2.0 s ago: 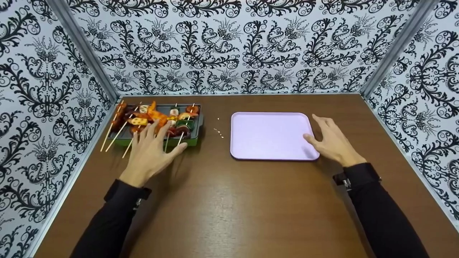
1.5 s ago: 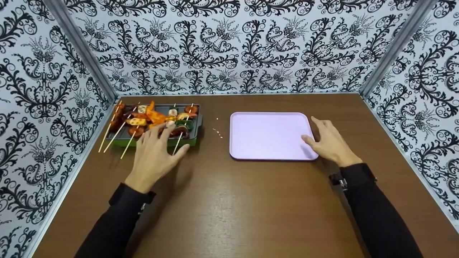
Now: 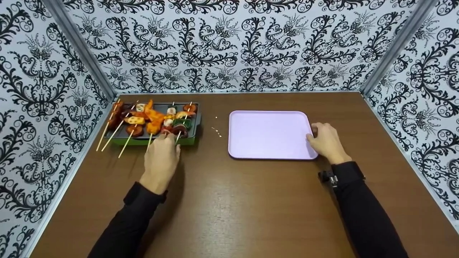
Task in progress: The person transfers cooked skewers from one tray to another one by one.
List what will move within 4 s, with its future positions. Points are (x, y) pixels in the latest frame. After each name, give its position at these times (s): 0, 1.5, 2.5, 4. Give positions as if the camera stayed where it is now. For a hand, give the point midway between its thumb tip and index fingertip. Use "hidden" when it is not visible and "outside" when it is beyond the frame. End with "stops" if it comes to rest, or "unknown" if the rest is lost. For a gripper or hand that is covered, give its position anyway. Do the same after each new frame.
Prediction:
skewer with green pepper, shrimp and meat: (182, 123) (186, 122) (207, 115) (274, 125)
left hand: (178, 145) (185, 145) (205, 141) (271, 149)

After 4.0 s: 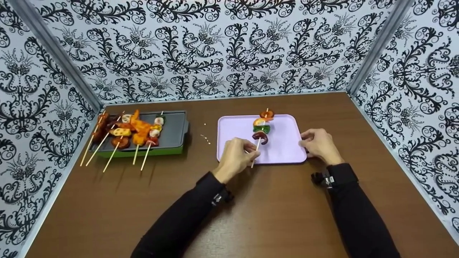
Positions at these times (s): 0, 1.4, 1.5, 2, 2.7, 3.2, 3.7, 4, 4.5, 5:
skewer with green pepper, shrimp and meat: (262, 130) (289, 136) (289, 136) stops
left hand: (260, 154) (294, 159) (296, 159) (300, 161) (302, 164) (289, 158) (263, 148) (246, 142) (209, 137) (169, 140)

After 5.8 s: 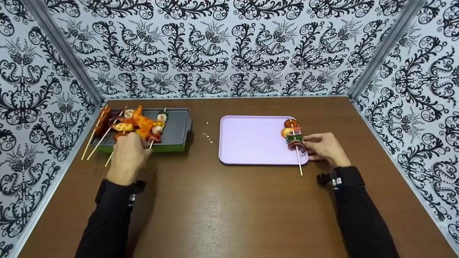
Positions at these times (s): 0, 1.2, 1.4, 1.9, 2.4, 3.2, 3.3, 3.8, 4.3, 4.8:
skewer with mushrooms and tomato: (157, 129) (160, 126) (162, 124) (174, 122) (188, 119) (223, 118) (227, 119) (244, 123) (261, 129) (272, 133)
left hand: (150, 153) (157, 153) (160, 152) (172, 149) (187, 147) (221, 144) (225, 145) (242, 148) (260, 152) (273, 156)

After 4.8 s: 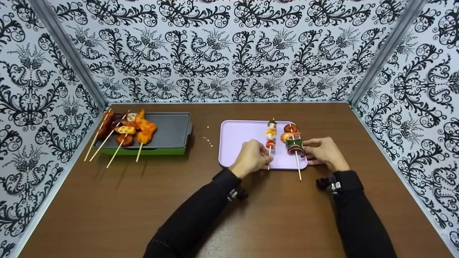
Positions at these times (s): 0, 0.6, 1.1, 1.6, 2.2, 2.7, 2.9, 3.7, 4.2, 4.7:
skewer with mushrooms and tomato: (271, 137) (276, 141) stops
left hand: (272, 160) (281, 165) (286, 168) (287, 170) (282, 167) (277, 164) (274, 163) (262, 157) (244, 154) (216, 147)

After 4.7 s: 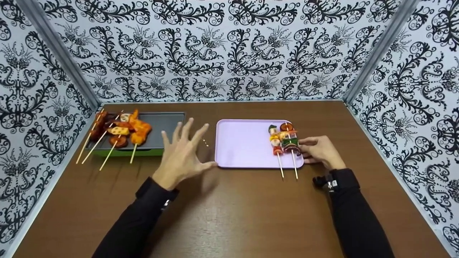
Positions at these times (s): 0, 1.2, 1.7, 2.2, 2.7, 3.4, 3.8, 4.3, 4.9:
orange chicken wing skewer: (140, 130) (140, 130) (140, 130) (140, 130) (140, 130) (140, 129) (142, 129) (146, 123) (168, 118)
left hand: (212, 147) (151, 142) (141, 144) (137, 146) (136, 153) (137, 155) (139, 154) (143, 150) (165, 147)

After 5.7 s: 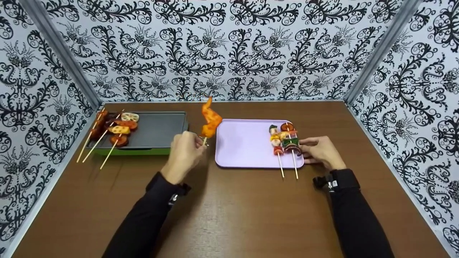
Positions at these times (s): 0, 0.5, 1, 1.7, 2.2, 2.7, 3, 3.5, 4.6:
orange chicken wing skewer: (212, 120) (232, 126) (247, 131) (264, 136) (268, 140) (269, 141) (269, 141) (263, 143) (263, 143)
left hand: (205, 148) (224, 151) (241, 155) (260, 160) (269, 164) (274, 166) (274, 168) (270, 169) (250, 155)

